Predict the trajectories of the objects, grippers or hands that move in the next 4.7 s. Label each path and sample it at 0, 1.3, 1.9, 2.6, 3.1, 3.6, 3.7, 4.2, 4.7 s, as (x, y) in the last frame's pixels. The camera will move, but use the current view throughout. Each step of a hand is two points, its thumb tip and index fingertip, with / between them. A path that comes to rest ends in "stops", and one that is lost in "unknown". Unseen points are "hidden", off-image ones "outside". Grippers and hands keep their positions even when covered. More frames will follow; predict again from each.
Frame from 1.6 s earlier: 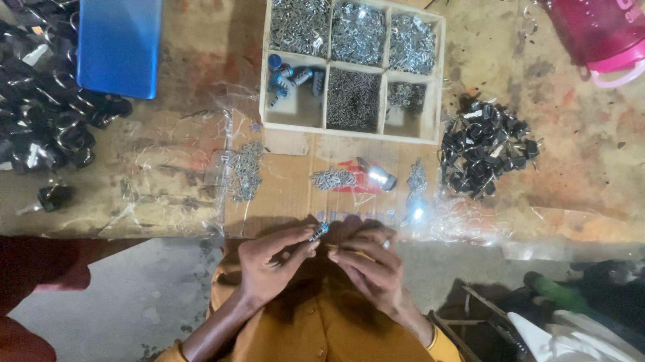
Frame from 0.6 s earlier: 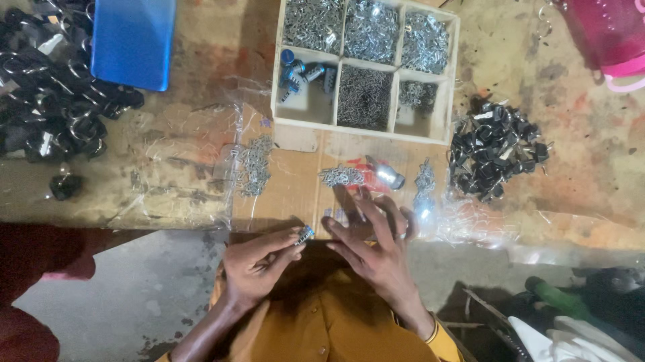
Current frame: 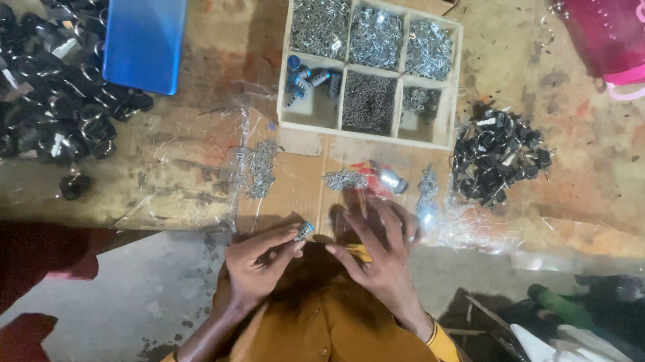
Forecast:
blue-capped metal lock cylinder: (304, 231) (308, 230) (328, 231) (330, 231) (325, 231) (326, 229) (327, 229) (325, 232) (319, 223)
left hand: (295, 243)/(293, 228) (300, 242)/(300, 227) (318, 245)/(317, 229) (317, 244)/(318, 238) (315, 241)/(315, 229) (316, 244)/(315, 228) (315, 243)/(313, 229) (316, 244)/(315, 233) (307, 239)/(307, 224)
right hand: (330, 252)/(348, 217) (334, 246)/(338, 241) (342, 240)/(356, 223) (331, 248)/(336, 237) (341, 252)/(345, 245) (333, 241)/(340, 236) (337, 241)/(356, 227) (392, 236)/(415, 217) (332, 250)/(330, 241)

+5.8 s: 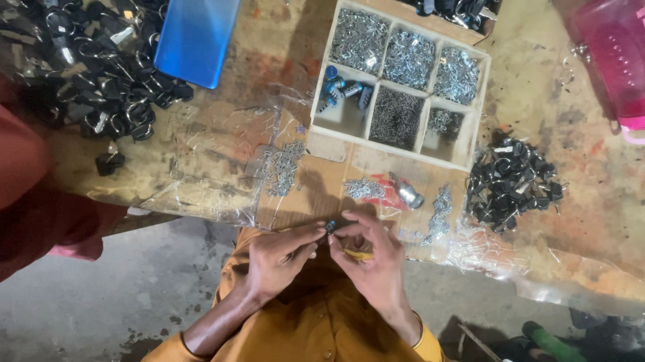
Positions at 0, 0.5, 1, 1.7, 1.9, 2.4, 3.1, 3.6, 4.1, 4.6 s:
blue-capped metal lock cylinder: (331, 226) (287, 220) (311, 225) (338, 234) (338, 235) (339, 237) (337, 236) (364, 264) hidden hidden
black-headed keys on a ring: (409, 194) (409, 194) (409, 194) (409, 194) (409, 194) (429, 234) (378, 238) hidden hidden hidden
left hand: (313, 242)/(319, 227) (278, 226)/(276, 219) (300, 235)/(301, 225) (320, 245)/(325, 243) (336, 262)/(344, 261) (335, 242)/(336, 228) (332, 241)/(335, 228) (344, 259)/(341, 238) (339, 246)/(338, 234) (345, 247)/(348, 237)
right hand: (333, 241)/(346, 212) (304, 232)/(306, 202) (338, 240)/(340, 234) (338, 247)/(346, 221) (338, 273)/(347, 259) (425, 233)/(444, 227) (371, 242)/(379, 229) (379, 269)/(374, 265) (492, 67)/(485, 55) (503, 190)/(505, 176)

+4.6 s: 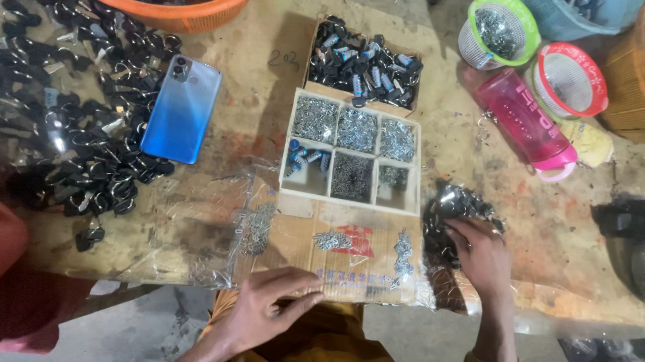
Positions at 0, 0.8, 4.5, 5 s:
small brown cardboard box: (364, 67) (364, 67) (342, 50) (361, 58)
left hand: (319, 296)/(320, 285) (306, 169)/(298, 159) (327, 169)/(318, 156) (326, 167)/(320, 150)
right hand: (450, 229)/(449, 218) (393, 231)/(396, 222) (344, 97)/(314, 15) unknown

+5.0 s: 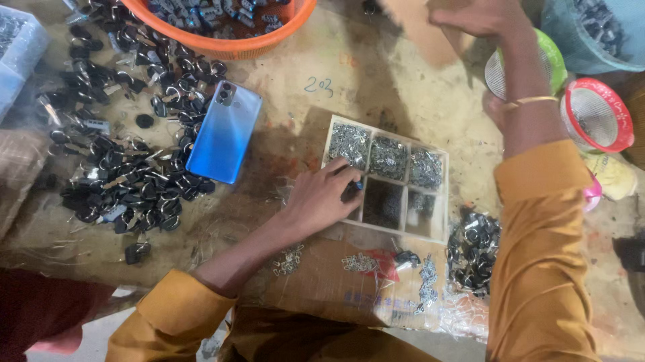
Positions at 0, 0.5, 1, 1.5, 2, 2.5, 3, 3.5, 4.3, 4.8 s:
small brown cardboard box: (399, 93) (415, 100) stops
blue-capped metal lock cylinder: hidden (358, 187) (357, 183) (379, 190) (387, 194) (385, 194) (381, 201) stops
left hand: (362, 195)/(356, 178) (361, 194)/(353, 181) (363, 191)/(362, 180) (375, 198)/(379, 181) (379, 203)/(383, 189) (378, 204)/(381, 188) (377, 209)/(378, 196) stops

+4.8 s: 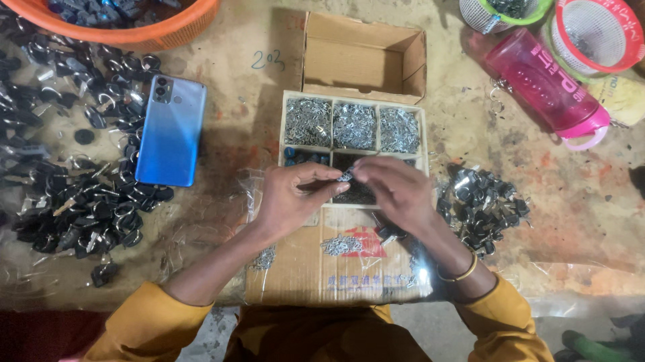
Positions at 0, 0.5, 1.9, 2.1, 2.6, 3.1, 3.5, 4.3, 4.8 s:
right hand: (362, 176)/(357, 168) (355, 181)/(349, 173) (359, 180)/(352, 170) (363, 175)/(361, 167) (363, 169)/(360, 165) (360, 176)/(358, 175) (355, 177)/(356, 173) (361, 178)/(357, 171) (378, 176)/(357, 148)

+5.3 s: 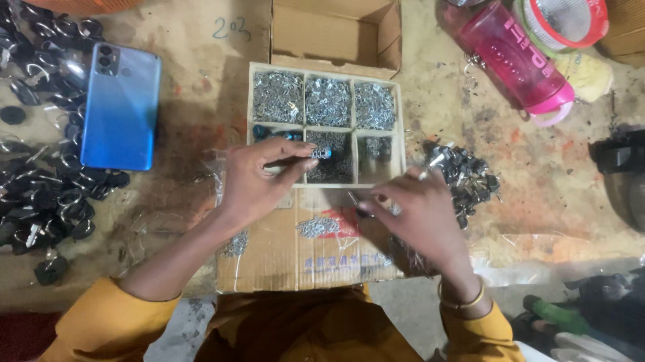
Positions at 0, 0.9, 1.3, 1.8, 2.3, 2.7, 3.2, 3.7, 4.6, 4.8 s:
black-headed keys on a ring: (367, 207) (367, 223) stops
blue-capped metal lock cylinder: (321, 154) (270, 299) (244, 293) (216, 295) (216, 294) (218, 294) (214, 294) (207, 298) (290, 288) (293, 284)
pile of small metal lock wafers: (236, 242) (236, 242) (212, 244) (228, 228) (233, 244) (236, 256) (261, 244) (254, 254) (263, 250) (263, 250)
left hand: (308, 162)/(309, 151) (266, 309)/(258, 291) (242, 304)/(230, 292) (214, 309)/(201, 297) (215, 307)/(204, 295) (216, 305)/(204, 294) (213, 306)/(201, 294) (206, 309)/(194, 299) (286, 297)/(278, 285) (289, 294)/(283, 282)
right hand: (366, 206)/(368, 192) (269, 252)/(265, 226) (224, 257)/(222, 210) (237, 284)/(226, 249) (219, 266)/(216, 216) (247, 294)/(239, 255) (245, 294)/(237, 261) (238, 290)/(215, 267) (337, 272)/(340, 252) (326, 294)/(323, 283)

